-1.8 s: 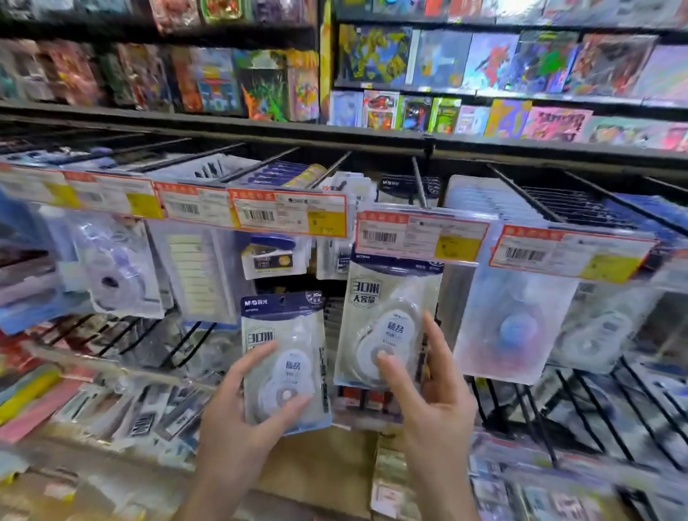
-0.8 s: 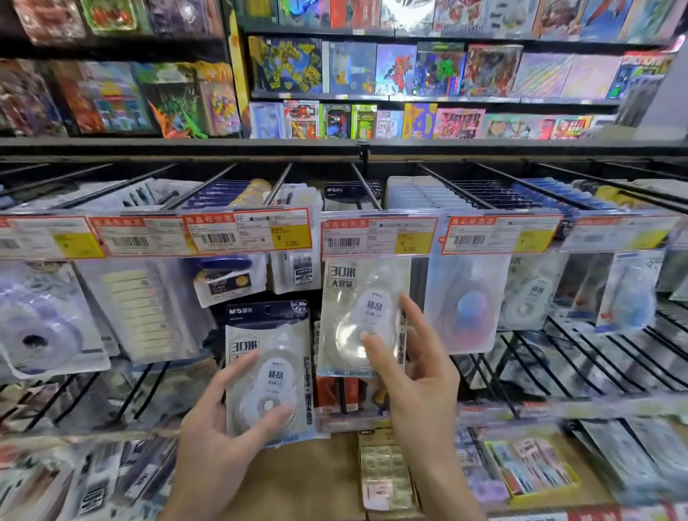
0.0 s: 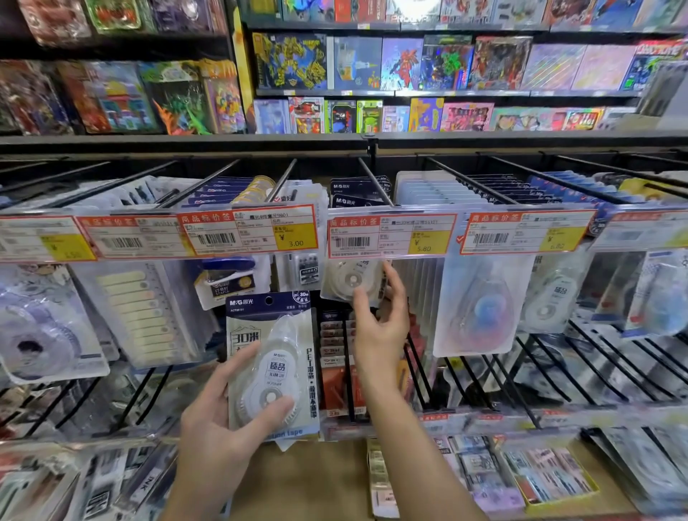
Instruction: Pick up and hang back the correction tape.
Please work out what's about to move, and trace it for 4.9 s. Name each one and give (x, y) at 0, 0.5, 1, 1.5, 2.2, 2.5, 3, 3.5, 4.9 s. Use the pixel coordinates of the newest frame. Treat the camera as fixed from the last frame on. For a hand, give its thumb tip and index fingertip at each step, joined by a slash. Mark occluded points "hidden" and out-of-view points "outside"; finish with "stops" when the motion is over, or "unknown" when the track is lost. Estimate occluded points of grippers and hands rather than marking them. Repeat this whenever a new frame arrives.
white correction tape pack with navy header: (272, 365) (260, 365) (259, 384) (322, 333) (363, 316) (376, 304) (369, 297) (369, 270) (368, 255)
left hand: (292, 413)/(271, 352) (286, 405)/(253, 343) (290, 436)/(263, 369) (347, 373)/(322, 313) (383, 351)/(361, 289) (398, 331)/(371, 267) (374, 325)/(343, 295) (368, 300)/(345, 268) (432, 453)/(412, 409)
right hand: (361, 290)/(381, 263) (354, 263)/(374, 245) (353, 277)/(382, 251) (370, 397)/(395, 381) (376, 399)/(393, 412) (376, 400)/(392, 402) (377, 401)/(394, 403) (379, 399)/(395, 402) (499, 486)/(478, 432)

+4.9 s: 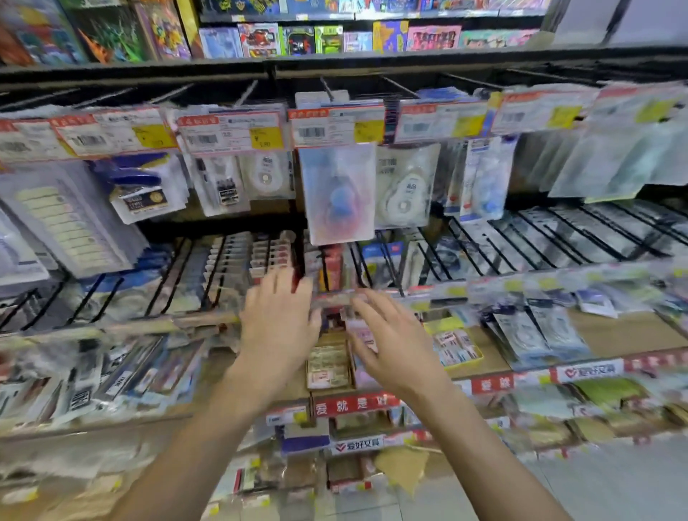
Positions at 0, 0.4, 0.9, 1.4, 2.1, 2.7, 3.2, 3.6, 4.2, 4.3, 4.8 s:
white correction tape pack with navy header: (555, 327) (555, 327) (555, 327) (555, 327) (560, 327) (617, 325) (668, 322) (683, 326) outside (687, 325) (624, 337)
white correction tape pack with navy header: hidden hidden hidden hidden hidden (591, 322) (568, 323) (567, 324) (613, 323) (619, 321) (603, 341)
left hand: (316, 316)/(303, 289) (483, 377)/(474, 344) (581, 383)/(571, 362) (589, 340)/(583, 316) (582, 333)/(565, 314) (593, 328)/(574, 312) (585, 344)/(561, 334) (591, 346)/(554, 327) (624, 329)/(592, 314) (631, 330)/(598, 314) (623, 350)/(574, 332)
right hand: (352, 326)/(353, 301) (493, 399)/(492, 368) (614, 416)/(608, 399) (605, 348)/(601, 342) (566, 325)/(565, 310) (629, 325)/(617, 310) (684, 331)/(673, 313) outside/(687, 315) outside outside (642, 343)/(624, 321)

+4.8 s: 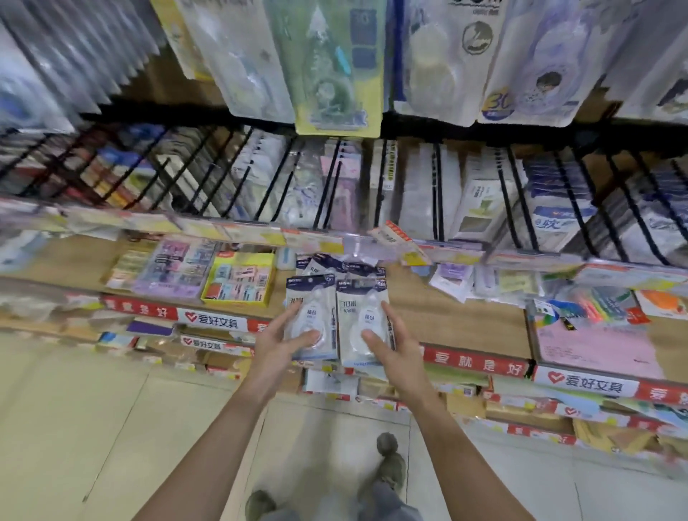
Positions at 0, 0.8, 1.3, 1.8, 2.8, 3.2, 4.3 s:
white correction tape pack with navy header: (363, 321) outside outside outside outside outside outside
white correction tape pack with navy header: (312, 318) outside outside outside outside outside outside
left hand: (323, 334)/(305, 300) outside outside outside outside outside outside
right hand: (364, 334)/(378, 304) outside outside outside outside outside outside

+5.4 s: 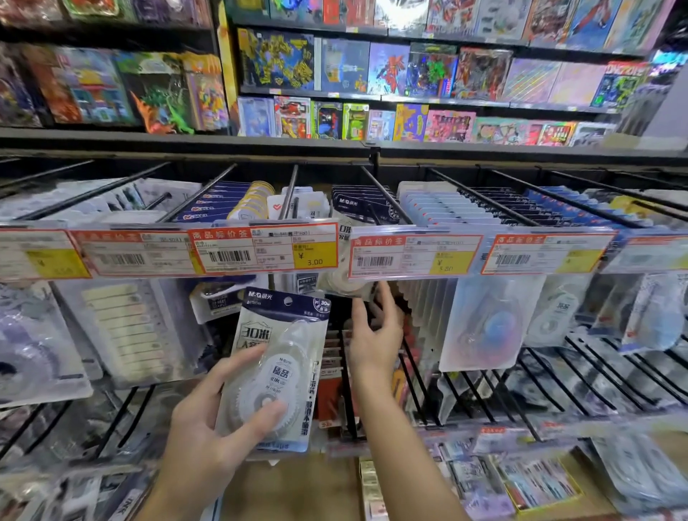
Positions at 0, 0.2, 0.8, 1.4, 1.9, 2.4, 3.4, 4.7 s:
white correction tape pack with navy header: (274, 371) (293, 371) (365, 344) (385, 329) (394, 332) (379, 306) (370, 273) hidden
left hand: (288, 415)/(272, 353) (303, 423)/(298, 365) (378, 384)/(364, 326) (405, 357)/(384, 295) (414, 360)/(387, 299) (378, 349)/(360, 307) (360, 313)/(342, 260) outside/(622, 486)
right hand: (358, 299)/(376, 274) (363, 339)/(383, 309) (373, 421)/(390, 405) (379, 425)/(388, 411) (382, 420)/(382, 413) (379, 424)/(384, 411) (378, 425)/(390, 407) (680, 516)/(655, 485)

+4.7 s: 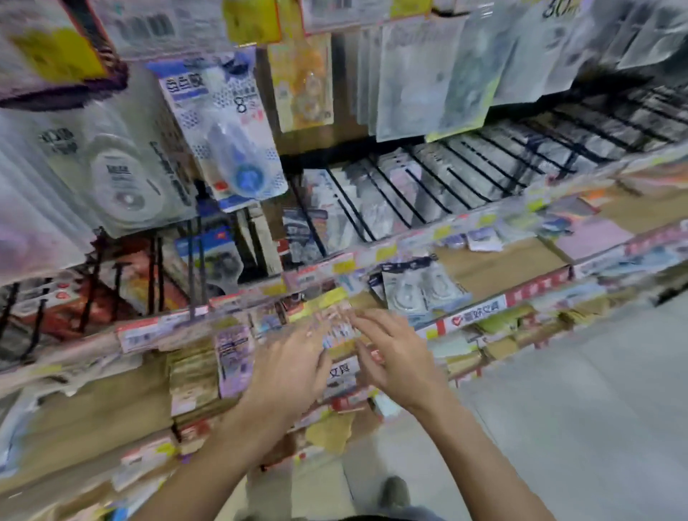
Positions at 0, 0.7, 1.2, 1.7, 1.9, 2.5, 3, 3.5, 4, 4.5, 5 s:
white correction tape pack with navy header: (439, 284) (439, 284) (436, 281) (495, 283) (521, 288) (525, 298) (531, 292) (539, 300) (541, 298) (439, 324) (292, 366)
white correction tape pack with navy header: hidden hidden hidden (455, 277) (455, 277) (449, 278) (449, 278) (464, 273) (482, 265) (406, 310) (241, 380)
left hand: (322, 356)/(328, 326) (430, 308)/(428, 296) (435, 314)/(432, 303) (460, 323)/(454, 309) (475, 309)/(454, 286) (465, 290)/(436, 274) (463, 293)/(434, 280) (474, 295)/(456, 270) (487, 283)/(473, 254) (421, 323)/(402, 299) (273, 385)/(244, 364)
right hand: (359, 338)/(353, 317) (450, 291)/(455, 283) (441, 286)/(451, 269) (500, 289)/(512, 277) (528, 297)/(542, 286) (531, 308)/(545, 296) (535, 300)/(551, 287) (543, 308)/(558, 297) (547, 306)/(560, 295) (450, 334)/(456, 321) (297, 383)/(306, 369)

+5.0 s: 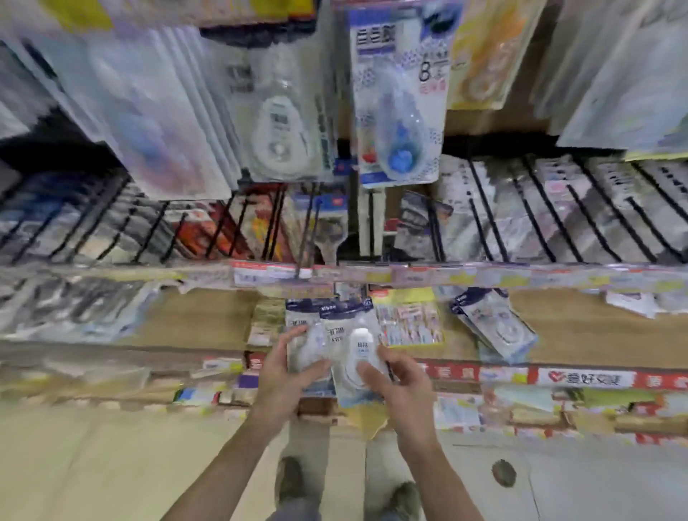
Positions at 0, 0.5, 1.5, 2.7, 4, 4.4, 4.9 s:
white correction tape pack with navy header: (356, 350) (168, 365) outside outside (59, 97) (84, 96) (93, 99)
white correction tape pack with navy header: (307, 346) (109, 371) outside outside outside outside outside
left hand: (334, 363)/(313, 332) (156, 387)/(126, 357) outside outside outside outside outside
right hand: (357, 371)/(369, 361) (167, 381)/(193, 346) outside/(24, 168) outside (79, 139)/(99, 101) (98, 127)/(115, 92) (100, 214)/(136, 188)

